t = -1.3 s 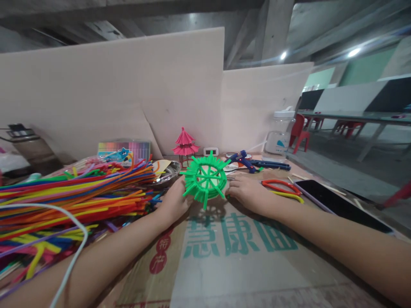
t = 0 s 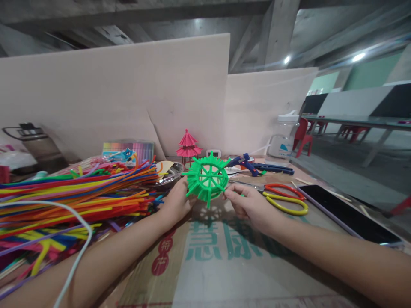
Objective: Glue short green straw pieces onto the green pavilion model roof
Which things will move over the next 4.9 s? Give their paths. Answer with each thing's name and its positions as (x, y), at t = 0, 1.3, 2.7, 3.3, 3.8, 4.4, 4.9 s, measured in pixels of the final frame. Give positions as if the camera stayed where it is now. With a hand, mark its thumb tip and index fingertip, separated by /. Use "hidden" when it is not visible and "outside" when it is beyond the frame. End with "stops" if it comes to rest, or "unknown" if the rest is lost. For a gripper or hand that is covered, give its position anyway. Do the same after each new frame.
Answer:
short green straw piece: hidden (229, 195) (220, 186) (216, 194) (215, 190) stops
left hand: (198, 194)/(204, 183) (200, 189)/(199, 178) (203, 196)/(202, 185) (204, 197)/(203, 189) stops
right hand: (223, 190)/(226, 200) (221, 198)/(222, 204) (221, 190)/(223, 200) (217, 196)/(219, 208) (223, 194)/(222, 186) (223, 195)/(220, 184) (223, 198)/(219, 179)

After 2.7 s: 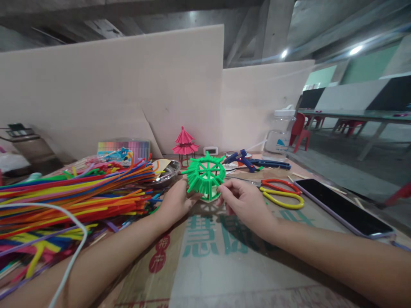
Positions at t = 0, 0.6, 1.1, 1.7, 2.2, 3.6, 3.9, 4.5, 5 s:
short green straw piece: (216, 183) (212, 191) (212, 187) (212, 188) (212, 187) (211, 187) (210, 187) hidden hidden
right hand: (217, 187)/(220, 197) (213, 193)/(216, 205) (219, 191)/(218, 183) (219, 192)/(216, 181) (219, 194)/(215, 176) (223, 197)/(215, 186) (222, 199)/(214, 187) (218, 211)/(223, 218) (220, 197)/(220, 203)

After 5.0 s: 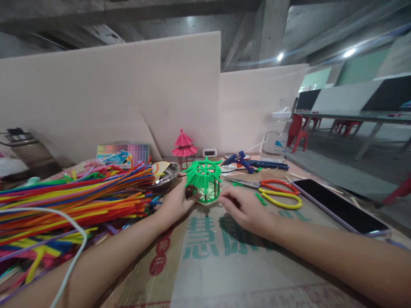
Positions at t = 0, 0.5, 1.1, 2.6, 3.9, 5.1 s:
blue hot glue gun: (238, 159) (238, 159) (238, 159) (238, 159) (238, 159) (243, 150)
right hand: (220, 198)/(220, 205) (221, 185)/(221, 194) (218, 189)/(220, 193) (222, 187)/(213, 178) (243, 171)/(242, 177) (240, 158)/(240, 160)

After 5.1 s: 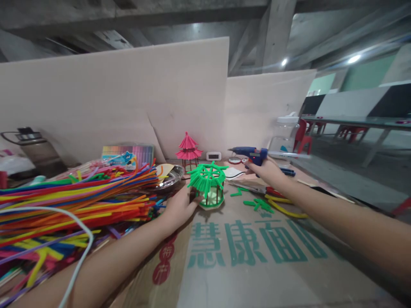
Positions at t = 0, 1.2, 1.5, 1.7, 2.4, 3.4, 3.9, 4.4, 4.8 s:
blue hot glue gun: (250, 154) (255, 200) stops
left hand: (201, 196)/(200, 190) (199, 195)/(199, 181) (199, 195)/(199, 180) (200, 194)/(199, 180) (200, 195)/(199, 180) (201, 194)/(198, 185) (200, 194)/(198, 182) stops
right hand: (246, 162)/(246, 164) (243, 205)/(246, 198) stops

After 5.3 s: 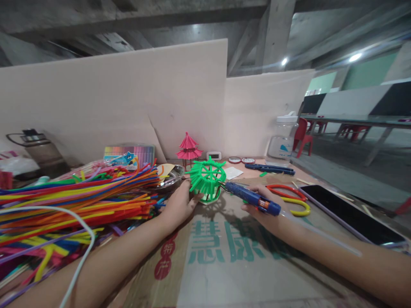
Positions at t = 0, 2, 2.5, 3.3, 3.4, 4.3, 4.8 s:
blue hot glue gun: (252, 198) (248, 197) (245, 157) (242, 162) stops
short green straw piece: hidden hidden hidden hidden hidden (229, 174) (225, 183)
left hand: (201, 194)/(200, 180) (202, 193)/(199, 184) (201, 193)/(198, 187) (201, 193)/(199, 183) (201, 193)/(199, 184) (203, 195)/(202, 181) (204, 197)/(202, 189)
right hand: (242, 204)/(244, 197) (241, 204)/(243, 199) (239, 164)/(243, 166) (250, 170)/(252, 172) (245, 178)/(245, 181) (234, 178)/(229, 176) (230, 188)/(236, 197)

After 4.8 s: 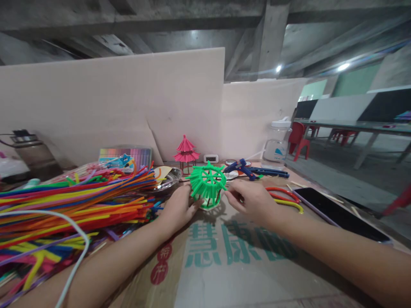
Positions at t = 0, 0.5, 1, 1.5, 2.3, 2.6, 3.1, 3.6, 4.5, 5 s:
right hand: (227, 191)/(233, 200) (226, 191)/(233, 199) (225, 188)/(236, 194) (222, 192)/(226, 202) (217, 198)/(226, 207) (225, 187)/(226, 201) (220, 191)/(227, 203) (221, 192)/(227, 205) (246, 247)/(282, 256) unknown

